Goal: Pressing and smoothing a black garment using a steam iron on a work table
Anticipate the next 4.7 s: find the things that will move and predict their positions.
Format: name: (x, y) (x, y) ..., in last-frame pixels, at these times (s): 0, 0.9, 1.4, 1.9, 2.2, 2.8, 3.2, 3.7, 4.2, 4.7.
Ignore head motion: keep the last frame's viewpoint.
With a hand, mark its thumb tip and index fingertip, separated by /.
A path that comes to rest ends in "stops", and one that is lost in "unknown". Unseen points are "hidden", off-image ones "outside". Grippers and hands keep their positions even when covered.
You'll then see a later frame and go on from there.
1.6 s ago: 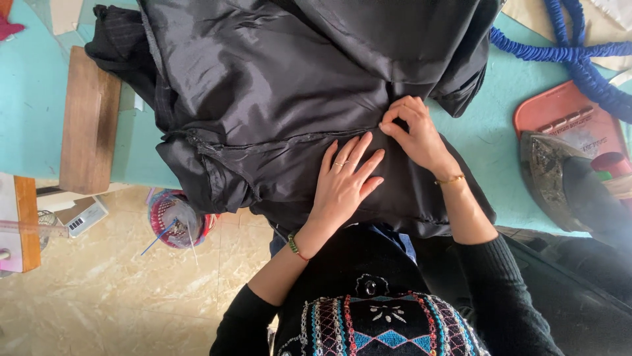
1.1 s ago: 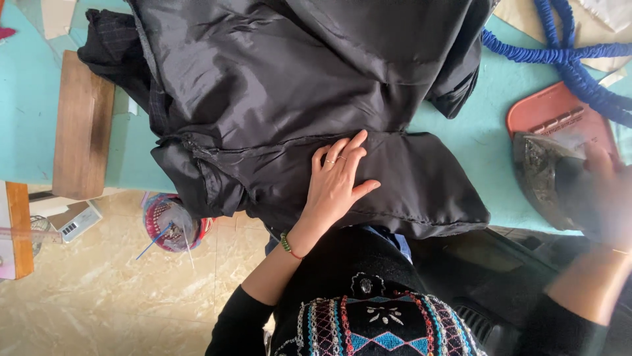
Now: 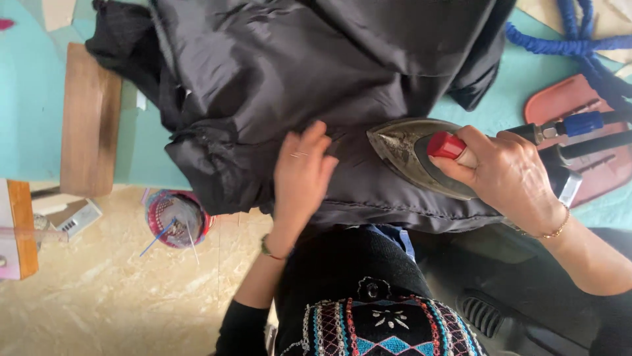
black lined jacket: (321, 99) (325, 97) (322, 96) (316, 93) (317, 90) (310, 101) (312, 102) (313, 96) (287, 96) (291, 89)
steam iron with red knob: (454, 161) (373, 157) (400, 152) (405, 118) (445, 142) (405, 188) (380, 165) (372, 160) (293, 157) (198, 155)
left hand: (335, 161)/(329, 140) (267, 180)/(221, 117) (225, 141)/(203, 115) (212, 138)/(198, 139) (213, 138)/(197, 137) (200, 137)/(190, 139) (225, 140)/(212, 140) (195, 127)/(193, 140) (183, 121)/(188, 141) (182, 118)/(187, 140)
right hand: (437, 159)/(468, 147) (379, 163)/(415, 141) (408, 157)/(446, 140) (409, 109)/(454, 96) (450, 123)/(488, 133) (411, 199)/(446, 180) (384, 171)/(421, 160) (386, 164)/(421, 147) (323, 162)/(356, 142) (245, 150)/(276, 129)

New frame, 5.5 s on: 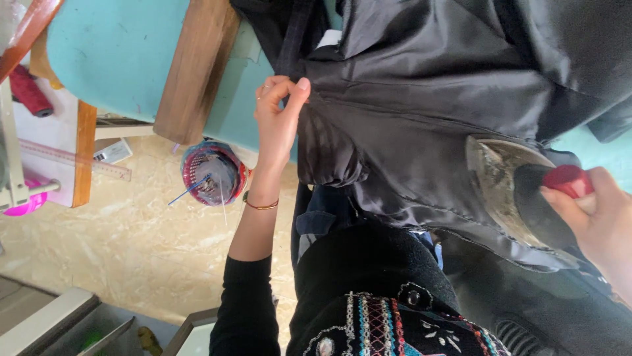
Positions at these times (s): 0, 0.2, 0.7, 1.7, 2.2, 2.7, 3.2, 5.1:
black lined jacket: (444, 94) (444, 92) (454, 89) (435, 84) (441, 83) (442, 89) (438, 83) (444, 97)
steam iron with red knob: (543, 196) (521, 187) (472, 156) (475, 205) (453, 198) (455, 180) (482, 188) outside
left hand: (306, 82)/(305, 107) (305, 82)/(303, 106) (307, 78)/(302, 99) (374, 98)/(402, 77) (397, 81)/(396, 67) (407, 67)/(414, 44) (381, 47)/(391, 39) (337, 116)/(296, 83)
right hand: (544, 192)/(580, 200) (518, 188)/(561, 184) (462, 163)/(511, 158) (483, 208)/(521, 202) (445, 205)/(480, 204) (443, 181)/(491, 181) (479, 184)/(524, 186) outside

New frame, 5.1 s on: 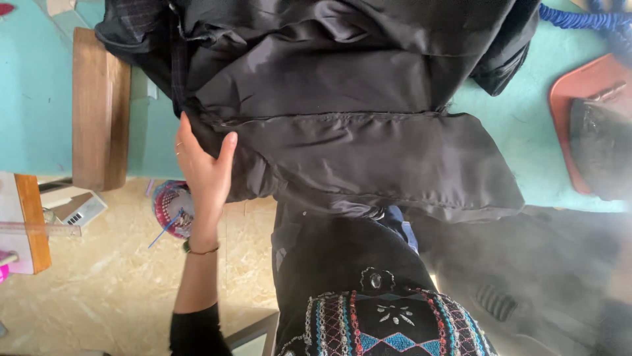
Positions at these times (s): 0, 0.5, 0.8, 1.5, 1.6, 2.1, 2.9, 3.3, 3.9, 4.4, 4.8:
black lined jacket: (331, 94) (329, 96) (333, 94) (332, 93) (336, 94) (333, 98) (316, 89) (348, 88) (339, 93) stops
steam iron with red knob: (604, 146) (588, 150) stops
left hand: (234, 136)/(183, 115) (177, 126)/(184, 150) (173, 99)/(175, 130) (180, 112)/(190, 122) (183, 113)/(191, 121) (189, 118)/(192, 121) (114, 133)/(108, 122) (196, 9)/(199, 32) (163, 104)/(157, 96) (249, 149)/(246, 137) (248, 144)/(241, 132)
right hand: (594, 135)/(602, 124) (443, 95)/(448, 111) (492, 66)/(489, 95) (479, 82)/(481, 111) (477, 85)/(481, 115) (506, 111)/(485, 112) (499, 151)/(502, 168) (505, 74)/(507, 99) (505, 97)/(506, 97) (458, 110)/(464, 102) (452, 115)/(461, 105)

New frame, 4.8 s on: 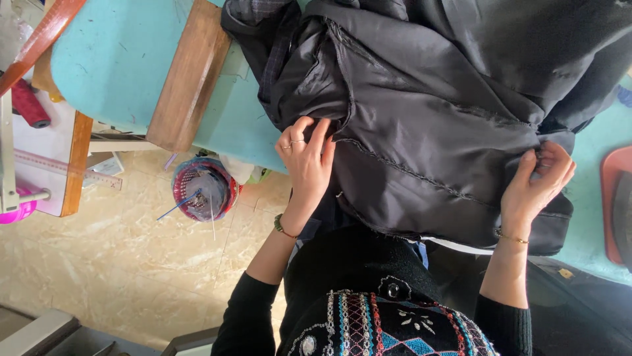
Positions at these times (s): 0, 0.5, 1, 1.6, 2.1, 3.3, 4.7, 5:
black lined jacket: (430, 109) (433, 103) (421, 105) (425, 104) (402, 82) (399, 87) (420, 97) (415, 97)
left hand: (330, 136)/(327, 123) (339, 157)/(340, 154) (335, 153)/(332, 154) (314, 130)/(315, 121) (163, 72)/(172, 62) (386, 194)/(409, 143) (460, 215)/(466, 172) (460, 210)/(466, 176)
right hand: (532, 155)/(543, 147) (410, 132)/(404, 132) (379, 115)/(375, 112) (533, 120)/(583, 107) (527, 55)/(542, 54) (533, 175)/(537, 176) (493, 199)/(517, 187) (516, 187)/(512, 190)

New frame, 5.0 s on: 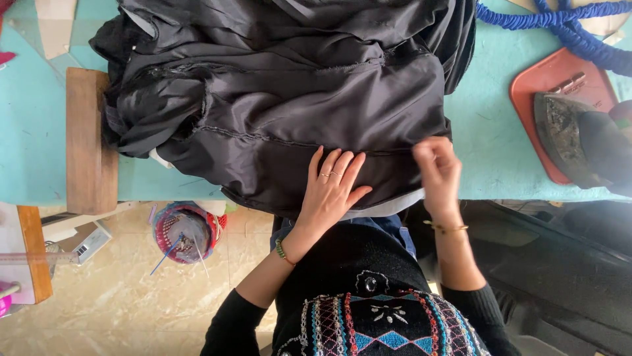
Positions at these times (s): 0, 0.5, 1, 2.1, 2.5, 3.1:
black lined jacket: (291, 94) (291, 94) (292, 100) (292, 106) (291, 105) (289, 112)
left hand: (374, 186)/(364, 153) (373, 185)/(365, 157) (309, 179)/(287, 145) (334, 154)/(331, 149) (332, 151)/(327, 152) (346, 159)/(345, 160)
right hand: (417, 148)/(416, 151) (448, 161)/(456, 147) (398, 186)/(403, 167) (356, 155)/(363, 142) (361, 151)/(366, 144) (377, 172)/(384, 153)

